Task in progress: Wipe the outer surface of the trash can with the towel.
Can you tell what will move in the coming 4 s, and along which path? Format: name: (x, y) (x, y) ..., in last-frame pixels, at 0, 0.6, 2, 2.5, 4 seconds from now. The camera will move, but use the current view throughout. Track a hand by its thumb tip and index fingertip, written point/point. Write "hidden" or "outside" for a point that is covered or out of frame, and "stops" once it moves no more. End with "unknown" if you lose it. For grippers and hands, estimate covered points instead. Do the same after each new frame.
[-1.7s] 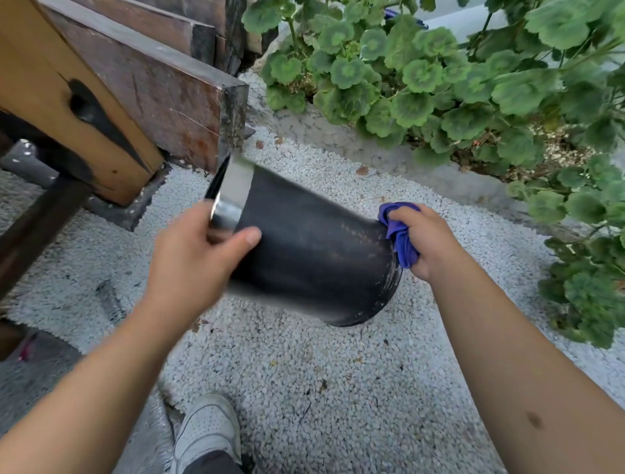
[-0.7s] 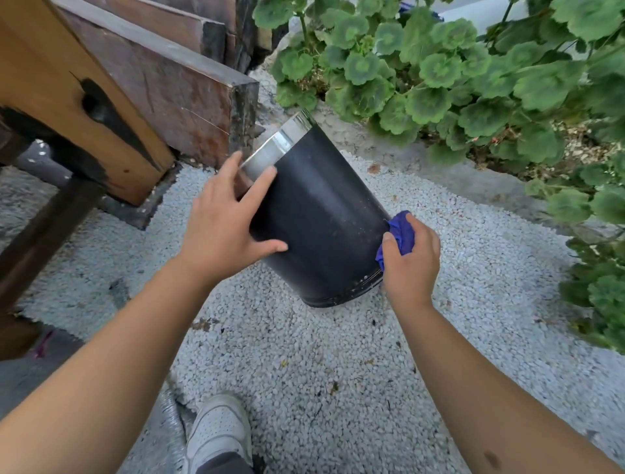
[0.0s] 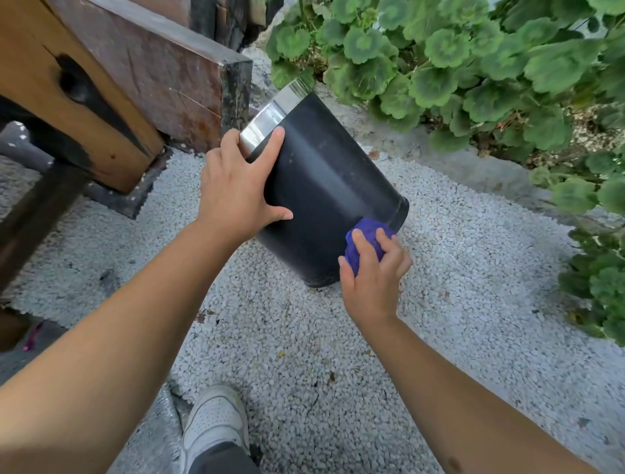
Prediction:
black trash can with silver rim: (311, 186) (307, 203) (306, 222) (307, 209) (330, 192)
purple towel: (366, 241) (398, 230) (355, 300) (380, 272) (372, 258)
left hand: (293, 217)/(277, 130) (265, 210)/(254, 154) (273, 263)/(266, 180) (270, 240)/(243, 216) (334, 202)/(325, 93)
right hand: (342, 257)/(357, 233) (385, 231)/(403, 206) (333, 309)/(351, 284) (365, 276)/(382, 247) (349, 269)/(373, 239)

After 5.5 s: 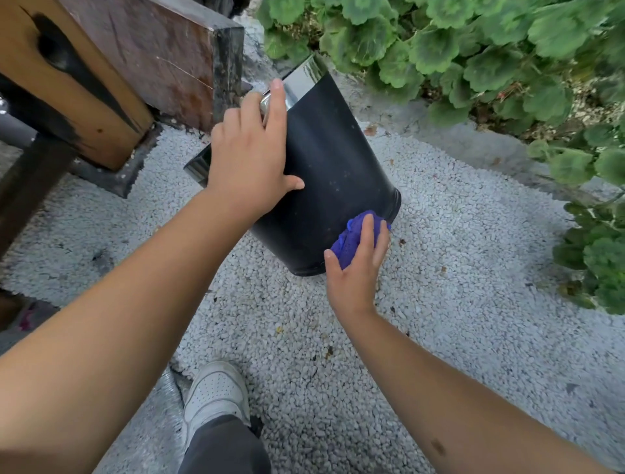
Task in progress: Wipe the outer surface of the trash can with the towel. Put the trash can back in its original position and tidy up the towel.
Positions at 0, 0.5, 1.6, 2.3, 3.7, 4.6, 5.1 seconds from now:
black trash can with silver rim: (305, 171) (314, 169) (303, 177) (305, 178) (307, 144) (307, 120) (307, 120)
purple towel: (353, 237) (380, 227) (326, 270) (281, 302) (357, 212) (336, 255) (347, 215)
left hand: (299, 189)/(269, 87) (258, 203)/(232, 177) (290, 178)/(302, 119) (292, 181)/(303, 122) (245, 192)/(235, 179) (308, 255)/(310, 254) (280, 205)/(288, 185)
right hand: (328, 250)/(366, 214) (359, 235)/(393, 199) (304, 280)/(341, 254) (268, 327)/(278, 286) (360, 225)/(345, 169) (369, 246)/(357, 236) (385, 197)/(383, 171)

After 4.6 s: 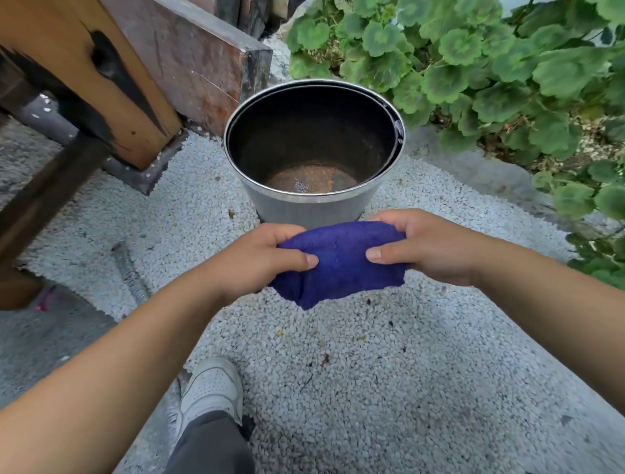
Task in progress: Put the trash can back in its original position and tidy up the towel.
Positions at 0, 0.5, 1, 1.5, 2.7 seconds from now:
purple towel: (339, 262) (351, 226) (389, 121) hidden hidden
left hand: (313, 259)/(315, 260) (292, 212)/(301, 195) (290, 101)/(260, 134) unknown
right hand: (370, 256)/(360, 246) (388, 212)/(388, 189) (515, 29)/outside unknown

